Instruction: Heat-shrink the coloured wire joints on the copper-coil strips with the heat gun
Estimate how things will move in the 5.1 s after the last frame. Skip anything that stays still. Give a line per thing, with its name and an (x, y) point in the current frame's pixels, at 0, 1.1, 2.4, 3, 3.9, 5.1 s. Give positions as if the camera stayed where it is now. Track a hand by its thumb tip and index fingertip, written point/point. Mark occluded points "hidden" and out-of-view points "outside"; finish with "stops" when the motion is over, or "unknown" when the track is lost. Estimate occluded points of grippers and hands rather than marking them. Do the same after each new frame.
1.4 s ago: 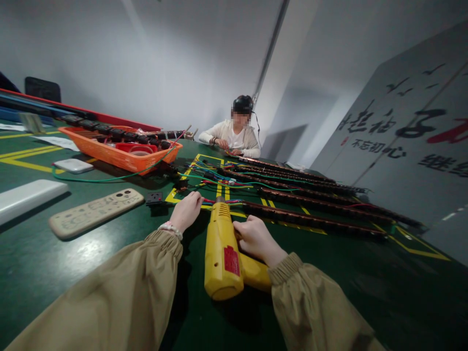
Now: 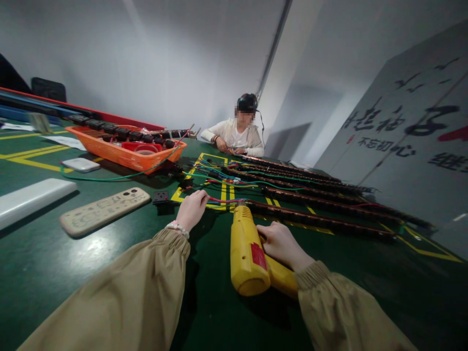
yellow heat gun: (250, 254) (240, 258) (223, 261) (224, 260) (254, 253) (235, 254)
right hand: (262, 239)/(258, 240) (255, 239)/(251, 241) (237, 240)/(236, 240) (239, 239)/(239, 240) (265, 238)/(260, 239) (250, 236)/(248, 238)

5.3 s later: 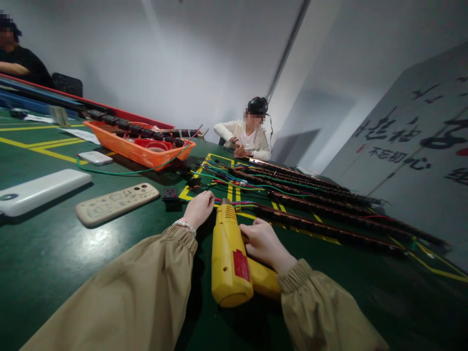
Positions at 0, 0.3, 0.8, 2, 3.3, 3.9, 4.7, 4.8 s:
yellow heat gun: (232, 259) (226, 260) (227, 260) (258, 256) (233, 259) (254, 254) (260, 255) (259, 255)
right hand: (245, 240)/(244, 241) (241, 241)/(239, 240) (242, 240)/(241, 241) (272, 242)/(267, 243) (246, 243)/(245, 243) (268, 240)/(264, 242) (274, 240)/(270, 243) (273, 240)/(269, 242)

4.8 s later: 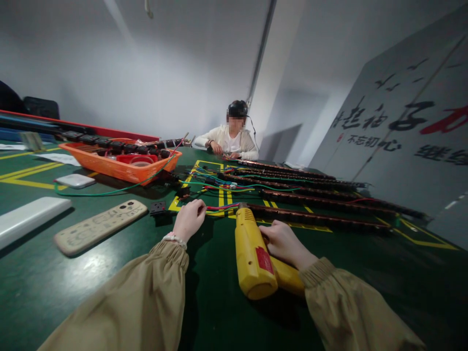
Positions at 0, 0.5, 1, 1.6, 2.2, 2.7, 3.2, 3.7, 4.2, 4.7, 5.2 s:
yellow heat gun: (255, 255) (254, 256) (255, 257) (257, 257) (250, 257) (220, 267) (217, 266) (216, 268) (216, 276) (219, 265) (226, 262)
left hand: (205, 208)/(206, 211) (205, 208)/(205, 212) (207, 206)/(204, 212) (207, 205)/(205, 211) (207, 203)/(205, 210) (205, 203)/(205, 210) (201, 208)/(199, 207) (201, 210)/(197, 213) (200, 203)/(196, 208) (196, 197)/(195, 208) (195, 196)/(193, 207)
right hand: (267, 238)/(263, 241) (268, 239)/(262, 241) (265, 239)/(261, 241) (265, 239)/(259, 240) (257, 239)/(254, 242) (233, 244)/(231, 244) (234, 245)/(231, 244) (232, 246)/(230, 245) (231, 250)/(229, 248) (229, 240)/(228, 240) (234, 240)/(233, 240)

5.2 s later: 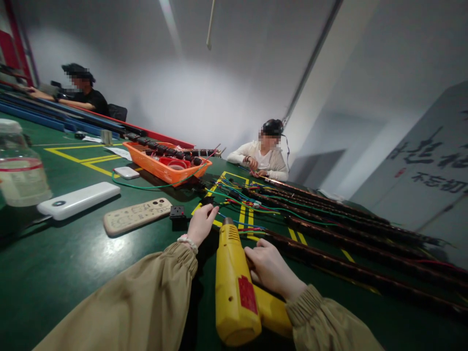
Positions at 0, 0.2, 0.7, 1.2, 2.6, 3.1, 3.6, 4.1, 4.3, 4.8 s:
yellow heat gun: (238, 288) (246, 289) (269, 292) (264, 290) (213, 280) (240, 285) (263, 290) (251, 286) (242, 284) (216, 277)
right hand: (249, 266)/(249, 265) (258, 268)/(257, 268) (282, 272)/(280, 277) (274, 271)/(269, 273) (235, 264)/(234, 261) (257, 269)/(255, 271) (279, 273)/(273, 274) (269, 271)/(264, 271) (260, 270)/(256, 269) (236, 262)/(235, 259)

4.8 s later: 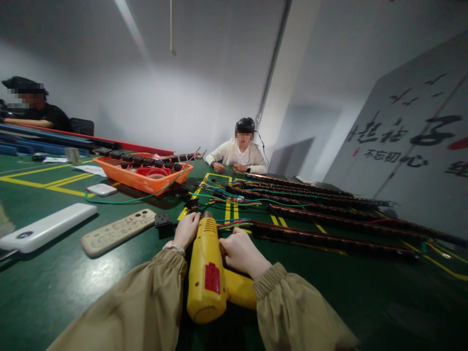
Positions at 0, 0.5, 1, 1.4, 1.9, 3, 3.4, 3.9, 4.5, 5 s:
yellow heat gun: (208, 272) (210, 278) (224, 276) (252, 274) (248, 275) (203, 275) (206, 273) (230, 273) (249, 273) (249, 273)
right hand: (225, 254)/(224, 252) (226, 258)/(225, 255) (239, 260)/(239, 259) (266, 257)/(262, 260) (258, 257)/(256, 259) (221, 256)/(222, 254) (223, 256)/(223, 255) (244, 257)/(243, 259) (264, 257)/(258, 260) (261, 256)/(259, 260)

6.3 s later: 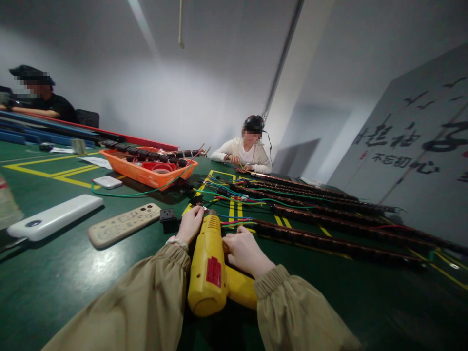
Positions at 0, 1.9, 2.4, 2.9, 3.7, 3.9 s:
yellow heat gun: (209, 267) (270, 336) (264, 350) (256, 319) (247, 283) (246, 280)
right hand: (228, 252)/(228, 252) (283, 288)/(276, 292) (276, 285)/(270, 288) unknown

